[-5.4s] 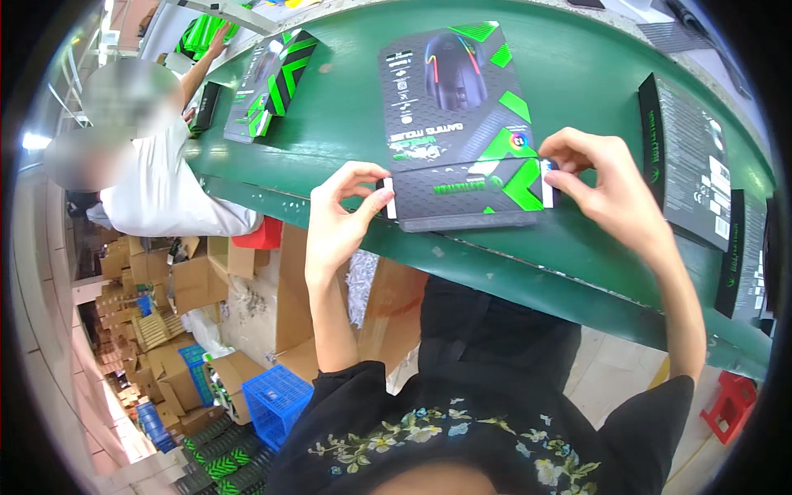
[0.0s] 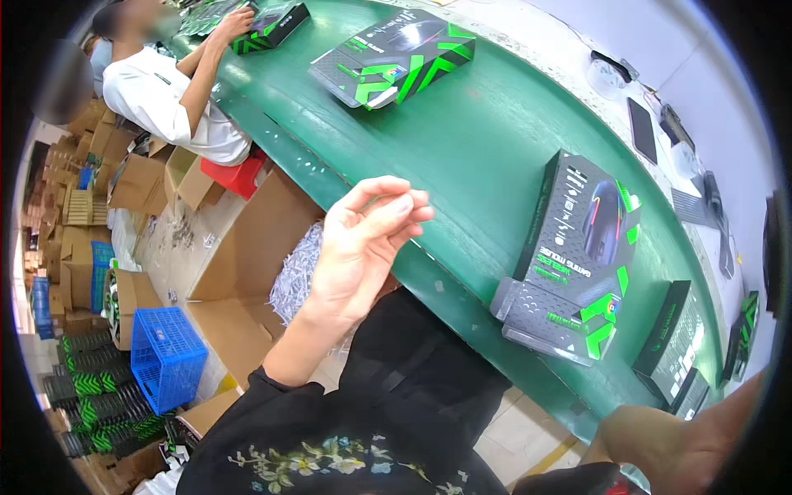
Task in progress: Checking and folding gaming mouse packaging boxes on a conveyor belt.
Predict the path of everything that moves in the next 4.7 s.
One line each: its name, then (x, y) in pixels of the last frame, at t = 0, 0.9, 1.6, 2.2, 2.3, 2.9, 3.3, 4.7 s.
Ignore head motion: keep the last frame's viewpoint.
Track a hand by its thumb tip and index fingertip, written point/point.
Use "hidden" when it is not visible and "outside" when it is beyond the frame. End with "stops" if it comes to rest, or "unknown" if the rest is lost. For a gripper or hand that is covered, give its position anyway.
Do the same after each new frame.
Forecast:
black and green gaming mouse box: (575, 254) (574, 252) (555, 179) (494, 208) (491, 230) (508, 231) (509, 255) (662, 328)
black and green gaming mouse box: (396, 59) (396, 59) (396, 59) (396, 59) (396, 59) (396, 59) (396, 59) (422, 71)
left hand: (401, 200)/(405, 181) (450, 277)/(491, 260) (418, 114)/(464, 84) (371, 181)/(372, 193) (370, 227)/(371, 243) (448, 252)/(431, 172) (381, 287)/(435, 210) (357, 129)/(390, 91)
right hand: (687, 469)/(698, 450) (618, 348)/(629, 300) (674, 219)/(641, 176) (611, 277)/(603, 239) (625, 310)/(593, 261) (608, 285)/(616, 230) (610, 338)/(593, 260) (730, 258)/(733, 245)

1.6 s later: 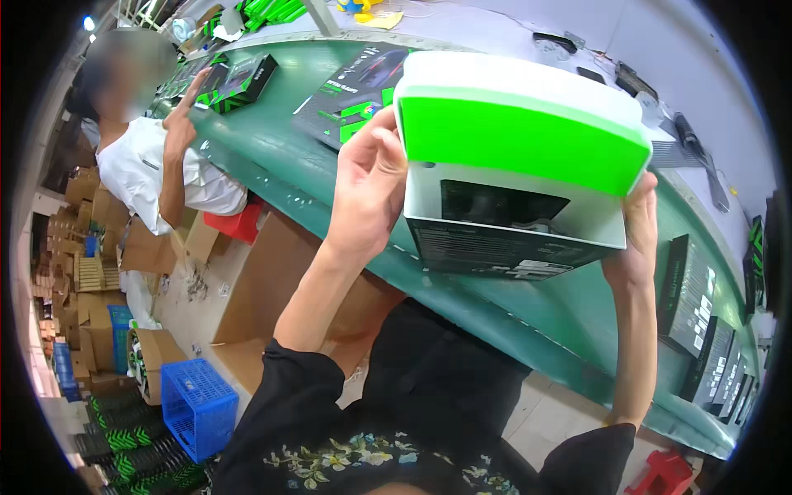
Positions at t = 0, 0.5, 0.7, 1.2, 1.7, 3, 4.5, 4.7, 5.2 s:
black and green gaming mouse box: (517, 173) (469, 208) (471, 227) (486, 226) (492, 246) (653, 284) stops
black and green gaming mouse box: (353, 93) (353, 93) (353, 93) (353, 93) (353, 93) (392, 99) (475, 192) stops
left hand: (392, 144)/(426, 110) (364, 205)/(366, 214) (369, 243)/(373, 256) (438, 253)/(411, 189) (386, 290)/(421, 220) (344, 162)/(367, 123) (403, 220)/(398, 218) (407, 219)/(405, 219) (405, 265)/(402, 251)
right hand: (637, 181)/(603, 152) (585, 246)/(568, 214) (601, 270)/(564, 235) (584, 254)/(579, 204) (595, 298)/(566, 235) (711, 204)/(713, 191) (546, 243)/(552, 238) (551, 249)/(557, 245) (570, 271)/(579, 262)

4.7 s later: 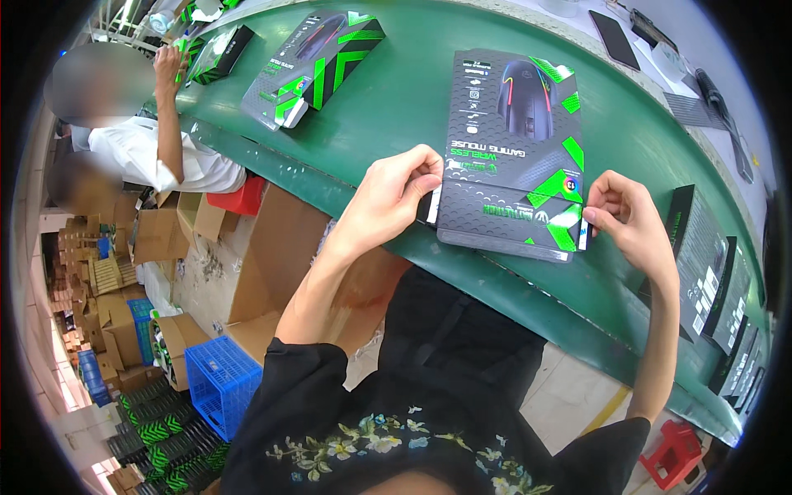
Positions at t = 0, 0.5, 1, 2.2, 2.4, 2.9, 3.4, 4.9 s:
black and green gaming mouse box: (514, 151) (515, 155) (513, 155) (538, 156) (558, 156) (511, 106) (519, 131) (559, 135)
left hand: (435, 180)/(432, 180) (434, 230)/(431, 216) (389, 171)/(388, 175) (466, 237)/(498, 203) (452, 177)/(482, 116) (360, 82)/(369, 28) (414, 116)/(445, 115) (503, 149)/(456, 61)
right hand: (588, 214)/(594, 210) (609, 241)/(619, 231) (411, 345)/(417, 342) (619, 257)/(605, 222) (672, 199)/(664, 158) (652, 146)/(643, 94) (661, 175)/(632, 139) (659, 168)/(657, 121)

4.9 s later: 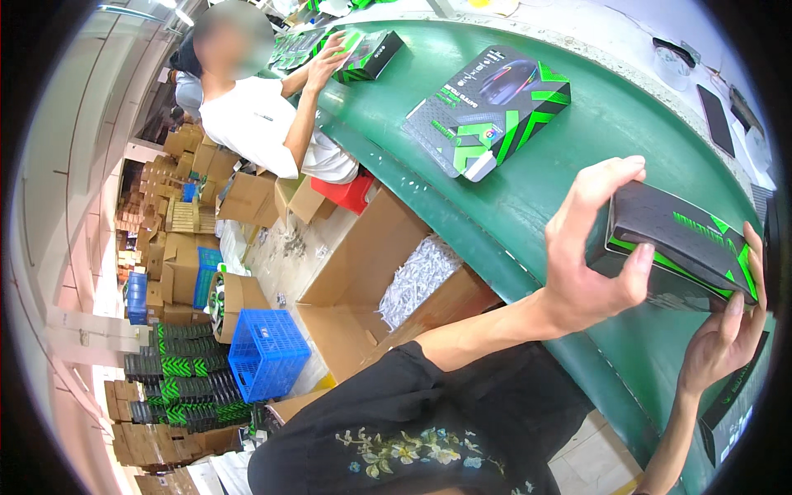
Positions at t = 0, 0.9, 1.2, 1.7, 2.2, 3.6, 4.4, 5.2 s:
black and green gaming mouse box: (678, 245) (671, 256) (668, 247) (683, 272) (689, 268) (681, 308) (688, 283) (720, 317)
black and green gaming mouse box: (489, 109) (489, 109) (489, 109) (489, 109) (489, 109) (489, 109) (489, 109) (506, 124)
left hand: (633, 247)/(622, 156) (609, 275)/(641, 208) (616, 265)/(648, 243) (648, 302)/(652, 235) (667, 292)/(651, 207) (635, 357)/(668, 217) (632, 278)/(661, 259) (445, 123)/(429, 103)
right hand: (741, 292)/(752, 245) (752, 310)/(752, 246) (746, 292)/(748, 224) (740, 320)/(731, 263) (725, 324)/(739, 260) (725, 415)/(730, 347) (748, 367)/(762, 269) unknown

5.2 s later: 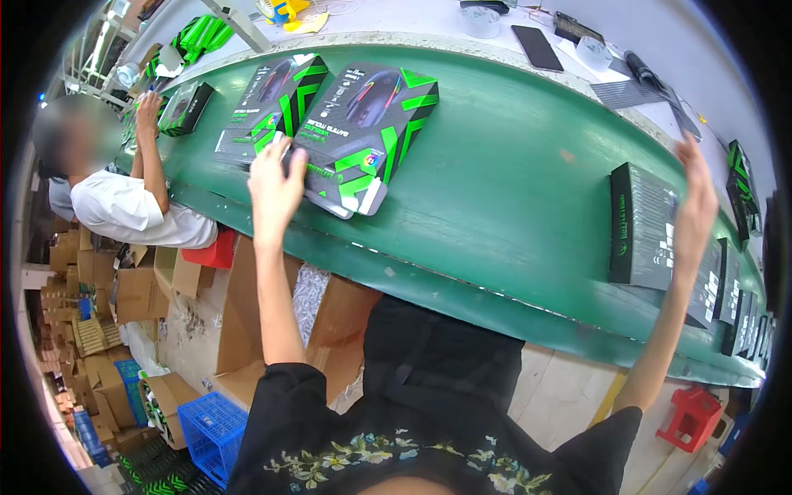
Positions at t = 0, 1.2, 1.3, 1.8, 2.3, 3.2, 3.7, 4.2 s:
black and green gaming mouse box: (363, 134) (422, 176) (422, 177) (417, 176) (435, 178) (452, 164) (433, 162) (430, 178)
left hand: (303, 151)/(283, 136) (355, 218)/(349, 212) (348, 223)/(345, 216) (224, 277)/(224, 277) (376, 257)/(383, 211) (400, 238)/(388, 196) (323, 175)/(318, 126) (339, 216)/(355, 201)
right hand: (689, 157)/(679, 139) (495, 214)/(501, 211) (494, 215)/(500, 211) (494, 212)/(500, 205) (581, 224)/(581, 220) (580, 209)/(570, 178) (554, 157)/(534, 115) (576, 172)/(527, 155)

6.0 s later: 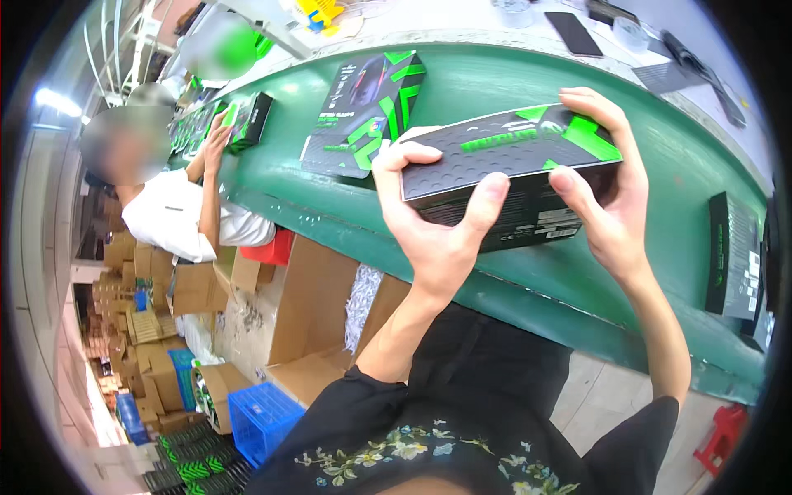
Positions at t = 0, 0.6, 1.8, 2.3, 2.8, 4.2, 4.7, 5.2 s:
black and green gaming mouse box: (507, 173) (667, 206) stops
black and green gaming mouse box: (365, 111) (373, 111) (472, 160) (480, 167) (494, 174) (481, 143) (493, 155) (505, 188)
left hand: (500, 181)/(439, 151) (332, 138)/(316, 129) (410, 209)/(406, 202) (399, 223)/(391, 222) (271, 280)/(272, 279) (374, 149)/(357, 105) (392, 180)/(374, 129) (391, 203)/(373, 211)
right hand: (565, 164)/(576, 99) (690, 97)/(684, 65) (550, 199)/(557, 197) (568, 210)/(573, 198) (398, 286)/(387, 271) (603, 120)/(568, 74) (619, 135)/(579, 84) (625, 201)/(582, 176)

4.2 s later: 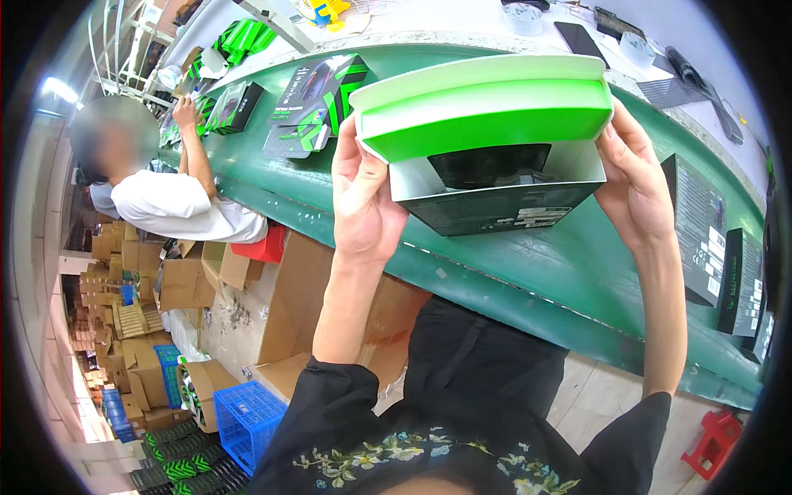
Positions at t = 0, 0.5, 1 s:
black and green gaming mouse box: (485, 148) (497, 161) (511, 194)
left hand: (378, 150)/(361, 104) (396, 182)/(378, 130) (393, 205)/(376, 213)
right hand: (606, 131)/(573, 85) (621, 146)/(583, 95) (625, 210)/(584, 185)

